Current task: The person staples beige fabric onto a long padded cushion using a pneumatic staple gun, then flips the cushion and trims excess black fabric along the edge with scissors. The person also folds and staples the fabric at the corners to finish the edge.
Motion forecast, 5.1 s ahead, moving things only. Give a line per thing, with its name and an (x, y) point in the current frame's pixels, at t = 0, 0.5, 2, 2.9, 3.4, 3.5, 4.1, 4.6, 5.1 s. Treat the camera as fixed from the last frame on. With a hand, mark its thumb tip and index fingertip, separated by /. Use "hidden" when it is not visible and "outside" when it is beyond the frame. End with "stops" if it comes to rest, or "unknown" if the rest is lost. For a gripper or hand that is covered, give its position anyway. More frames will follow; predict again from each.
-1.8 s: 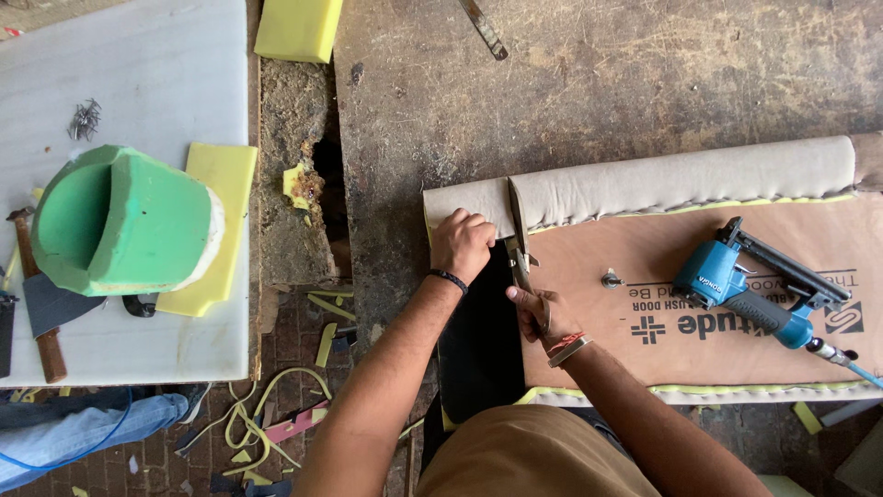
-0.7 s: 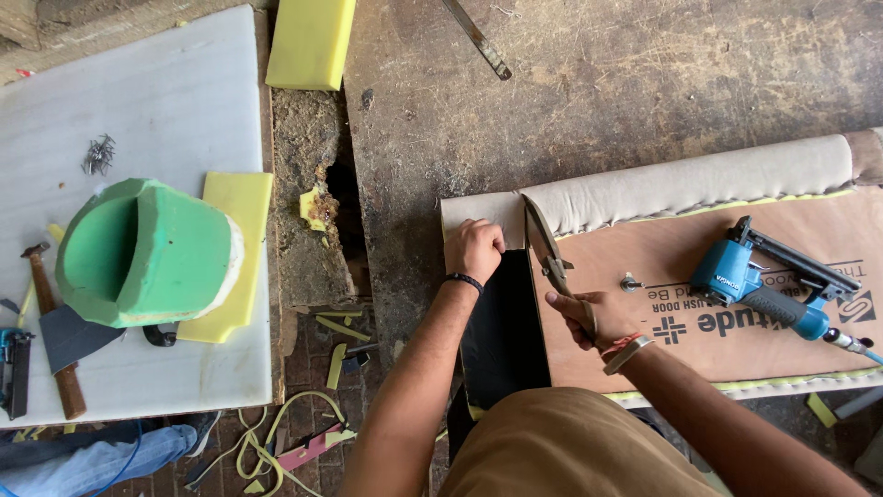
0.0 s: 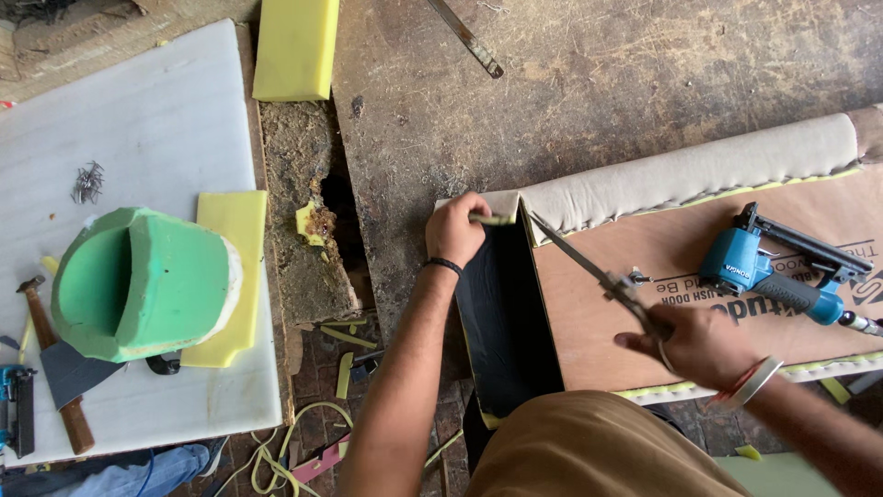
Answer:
large brass-handled scissors: (617, 289) (552, 187) (586, 303) (566, 277) (546, 273) (560, 264) (569, 353) (557, 357) (551, 366)
foam-backed black and beige fabric flap: (508, 318) (500, 308) (493, 275) (479, 270) (474, 278) (475, 282) (475, 285) (466, 278) (466, 278)
left hand: (477, 212)/(485, 210) (484, 168)/(482, 159) (549, 400)/(521, 365) (536, 361)/(530, 357) (525, 357)/(516, 357) (522, 365)/(513, 367) (524, 391)/(529, 391) (521, 391)/(526, 395) (523, 400)/(523, 404)
right hand: (616, 342)/(659, 347) (571, 222)/(594, 186) (626, 321)/(628, 297) (605, 263)/(591, 241) (583, 251)/(568, 232) (613, 244)/(604, 216) (596, 348)/(622, 337) (590, 363)/(608, 348) (579, 375)/(603, 353)

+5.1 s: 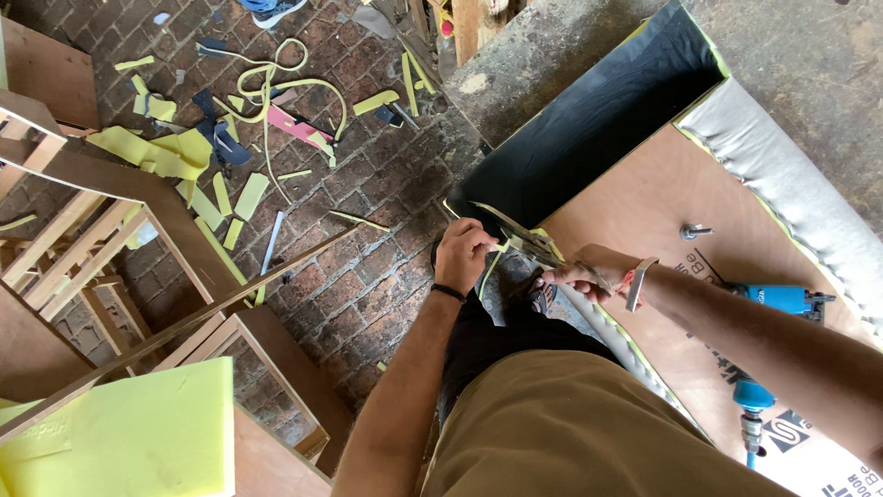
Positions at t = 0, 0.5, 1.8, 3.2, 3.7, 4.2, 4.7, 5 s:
large brass-handled scissors: (538, 250) (519, 234) (450, 351) (473, 273) (515, 239) (541, 210) (575, 186) (589, 178)
long black fabric strip: hidden hidden hidden (558, 153) (541, 181) (537, 172) (528, 151) (528, 156)
foam-backed black and beige fabric flap: (590, 121) (592, 117) (583, 174) (573, 191) (597, 192) (610, 183) (612, 172) (616, 170)
left hand: (491, 242)/(489, 242) (468, 244)/(470, 246) (505, 217)/(494, 226) (485, 230)/(485, 225) (481, 219)/(484, 211) (468, 198)/(474, 195) (452, 171)/(461, 169) (449, 173)/(457, 169)
right hand: (546, 276)/(575, 289) (516, 250)/(543, 267) (417, 371)/(418, 383) (447, 272)/(434, 298) (490, 238)/(476, 262) (515, 206)/(505, 238) (553, 183)/(538, 218) (566, 174)/(548, 203)

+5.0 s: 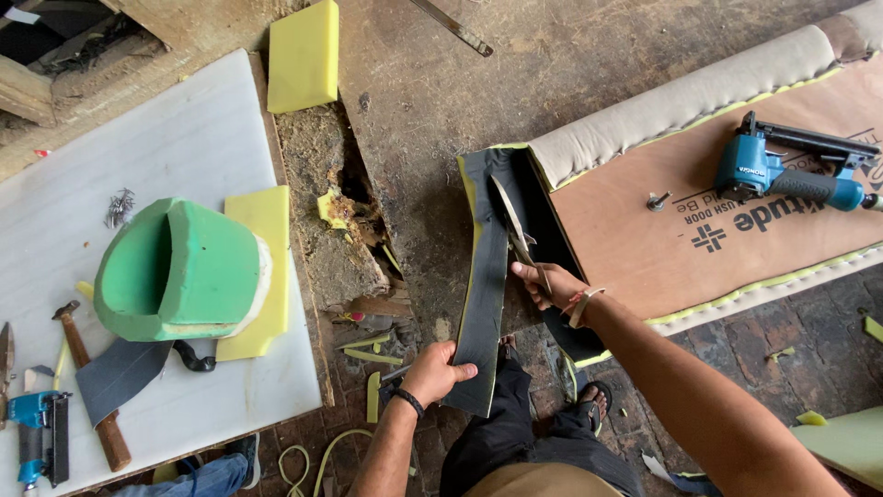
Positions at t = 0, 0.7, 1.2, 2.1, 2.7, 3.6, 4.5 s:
large brass-handled scissors: (521, 246) (521, 235) (515, 230) (500, 199) (690, 325) (818, 366) (755, 329)
long black fabric strip: (484, 290) (489, 288) (479, 288) (469, 314) (469, 444) hidden (495, 471)
foam-backed black and beige fabric flap: (544, 242) (547, 235) (543, 229) (553, 268) (553, 268) (621, 352) (641, 403)
left hand: (475, 368)/(472, 357) (481, 366)/(481, 357) (468, 374)/(469, 362) (446, 402)/(436, 387) (492, 405)/(481, 386) (651, 410)/(633, 397) (642, 474)/(646, 472)
right hand: (512, 264)/(530, 285) (516, 254)/(535, 276) (510, 254)/(535, 271) (492, 230)/(517, 240) (678, 357)/(695, 375) (765, 396)/(767, 413) (660, 478)/(666, 454)

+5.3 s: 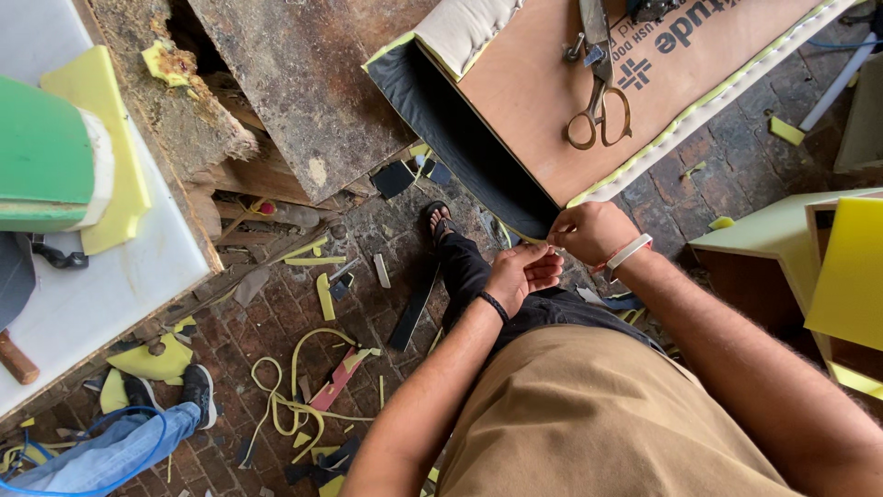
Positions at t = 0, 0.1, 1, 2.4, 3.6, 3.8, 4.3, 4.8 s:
foam-backed black and beige fabric flap: (462, 145) (461, 146) (463, 146) (466, 144) (445, 127) (456, 122) (444, 112) (451, 120)
left hand: (542, 245)/(551, 252) (546, 245)/(554, 251) (546, 257)/(551, 259) (546, 254)/(546, 259) (527, 226)/(530, 224) (530, 224)/(524, 228) (511, 200)/(511, 199) (503, 200)/(501, 201)
right hand: (554, 239)/(552, 236) (558, 237)/(555, 238) (557, 254)/(551, 247) (564, 235)/(559, 229) (524, 221)/(528, 208) (553, 195)/(555, 189) (515, 224)/(510, 175) (525, 175)/(533, 168)

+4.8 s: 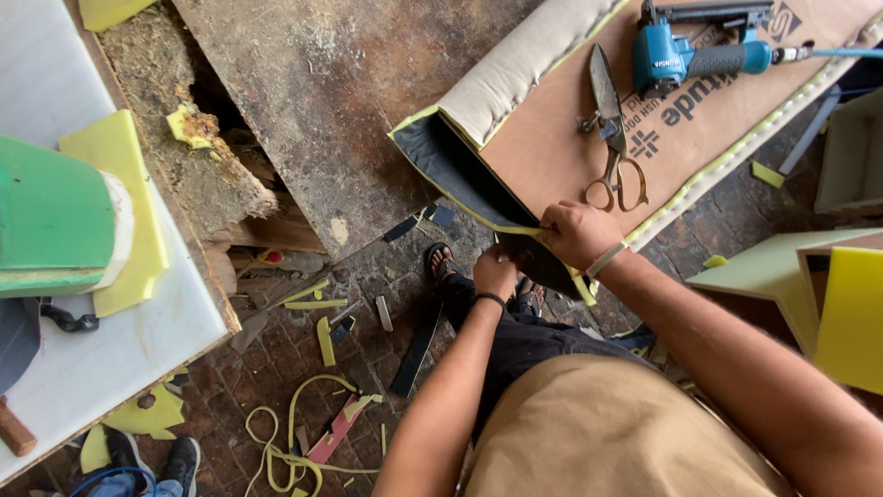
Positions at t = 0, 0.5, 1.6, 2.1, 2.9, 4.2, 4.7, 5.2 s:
foam-backed black and beige fabric flap: (483, 196) (493, 200) (494, 208) (500, 212) (490, 220) (486, 228) (502, 224) (508, 239)
left hand: (514, 252)/(512, 253) (499, 233)/(494, 238) (493, 219)/(491, 215) (488, 225)/(487, 219) (410, 151)/(414, 146) (440, 178)/(443, 186) (454, 194)/(448, 200) (468, 220)/(477, 216)
right hand: (541, 235)/(548, 228) (506, 216)/(514, 209) (488, 210)/(493, 202) (498, 198)/(495, 194) (484, 201)/(478, 190) (461, 150)/(473, 153) (464, 180)/(475, 177) (456, 196)/(478, 186)

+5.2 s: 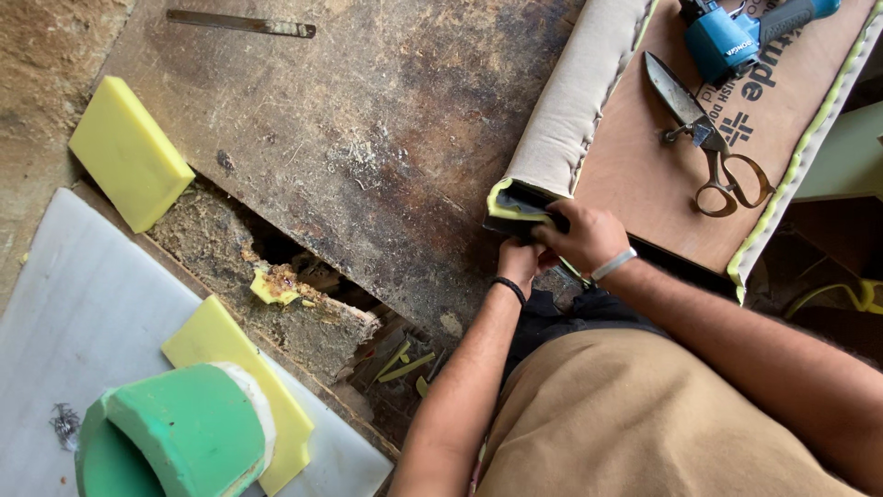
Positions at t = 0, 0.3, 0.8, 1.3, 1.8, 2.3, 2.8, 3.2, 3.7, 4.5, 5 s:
left hand: (542, 241)/(548, 233) (548, 238)/(552, 233) (546, 237)/(533, 242) (533, 240)/(517, 244) (545, 244)/(551, 241) (551, 247)/(546, 252) (548, 246)/(546, 248) (558, 255)/(558, 250) (558, 252)/(563, 249) (523, 243)/(505, 242) (499, 197)/(501, 191)
right hand: (540, 232)/(555, 213) (553, 234)/(560, 219) (562, 229)/(560, 219) (556, 227)/(560, 216) (555, 252)/(567, 226) (566, 234)/(571, 224) (569, 244)/(572, 224) (580, 271)/(572, 255) (577, 253)/(579, 241) (584, 242)/(586, 234) (507, 217)/(529, 195)

